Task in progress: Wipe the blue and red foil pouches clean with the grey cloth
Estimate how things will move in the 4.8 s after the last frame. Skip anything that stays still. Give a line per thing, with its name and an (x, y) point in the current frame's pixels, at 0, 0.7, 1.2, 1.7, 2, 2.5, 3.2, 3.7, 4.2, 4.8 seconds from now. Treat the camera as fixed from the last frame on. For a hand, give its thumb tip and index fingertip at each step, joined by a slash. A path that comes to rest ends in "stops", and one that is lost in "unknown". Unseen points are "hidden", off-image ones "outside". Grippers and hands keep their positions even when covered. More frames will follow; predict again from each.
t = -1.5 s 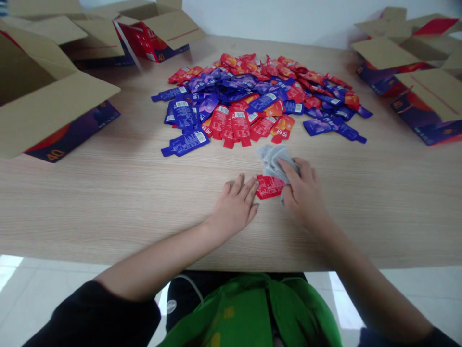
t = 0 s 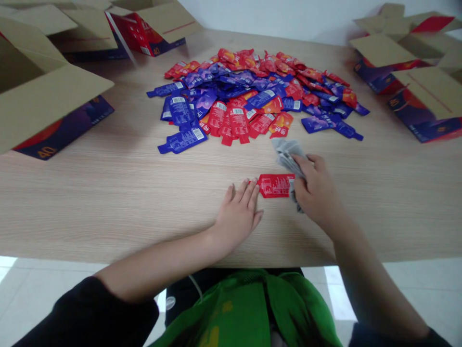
grey cloth: (292, 160) (300, 169) (285, 173) (265, 181) (301, 182) (266, 126) (269, 101) (270, 110) (268, 116) (283, 162)
left hand: (261, 211)/(258, 188) (261, 210)/(257, 186) (260, 210)/(257, 186) (260, 209)/(255, 189) (259, 209)/(259, 186) (254, 147)/(250, 131) (258, 97)/(255, 99) (278, 88)/(274, 83) (275, 58)/(271, 70) (240, 170)/(243, 154)
right hand: (293, 180)/(285, 161) (303, 183)/(298, 167) (292, 195)/(287, 175) (281, 199)/(269, 183) (311, 199)/(301, 184) (272, 140)/(266, 130) (276, 113)/(269, 105) (277, 117)/(270, 111) (279, 125)/(271, 119) (297, 175)/(283, 166)

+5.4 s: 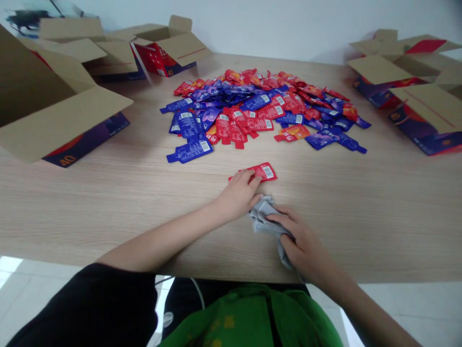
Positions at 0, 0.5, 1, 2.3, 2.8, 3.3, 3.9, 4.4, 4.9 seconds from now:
grey cloth: (267, 218) (267, 162) (261, 159) (238, 165) (289, 170) (250, 166) (248, 160) (284, 165) (238, 164)
red foil pouch: (258, 173) (253, 176) (254, 177) (277, 185) (269, 185) (256, 186) (257, 185) (268, 183) (278, 182)
left hand: (260, 194)/(262, 178) (243, 202)/(242, 181) (241, 198)/(244, 180) (246, 207)/(246, 188) stops
right hand: (286, 230)/(268, 216) (277, 177)/(261, 160) (268, 177)/(265, 162) (252, 183)/(245, 166) (296, 188)/(291, 172) (258, 185)/(251, 170) (261, 181)/(251, 163) (290, 183)/(286, 168) (249, 179)/(243, 165)

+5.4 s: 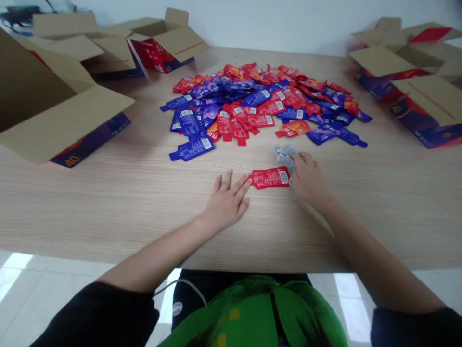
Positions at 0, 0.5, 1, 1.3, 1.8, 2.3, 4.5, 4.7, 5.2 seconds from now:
grey cloth: (287, 157) (261, 162) (292, 164) (302, 166) (274, 172) (241, 172) (365, 98) (367, 103) (372, 111)
red foil pouch: (270, 178) (264, 181) (272, 177) (276, 173) (270, 189) (280, 190) (267, 181) (268, 183) (264, 170)
left hand: (248, 200)/(252, 180) (248, 199)/(252, 180) (260, 183)/(254, 170) (261, 179)/(260, 166) (252, 196)/(258, 180) (254, 208)/(251, 188) (263, 188)/(272, 180) (260, 191)/(268, 182) (272, 198)/(280, 182)
right hand: (294, 171)/(288, 155) (271, 180)/(263, 164) (300, 176)/(290, 160) (308, 174)/(297, 159) (286, 189)/(275, 175) (256, 186)/(246, 170) (361, 105)/(370, 100) (362, 102)/(364, 104) (301, 135)/(294, 117)

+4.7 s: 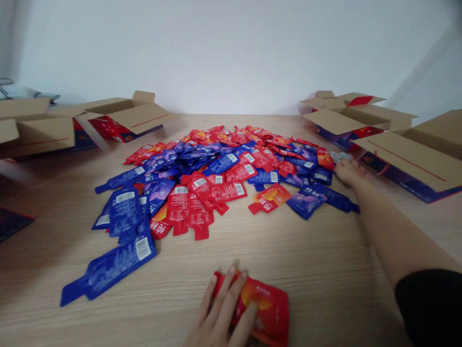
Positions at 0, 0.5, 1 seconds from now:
grey cloth: (341, 158) (355, 172) (355, 172)
red foil pouch: (256, 306) (243, 288) (205, 311)
red and orange foil pouch: (270, 200) (270, 200) (265, 215)
left hand: (244, 331)/(254, 306) outside/(273, 317) outside/(223, 329)
right hand: (336, 158)/(337, 157) (285, 204)/(272, 182) (277, 229)/(264, 210)

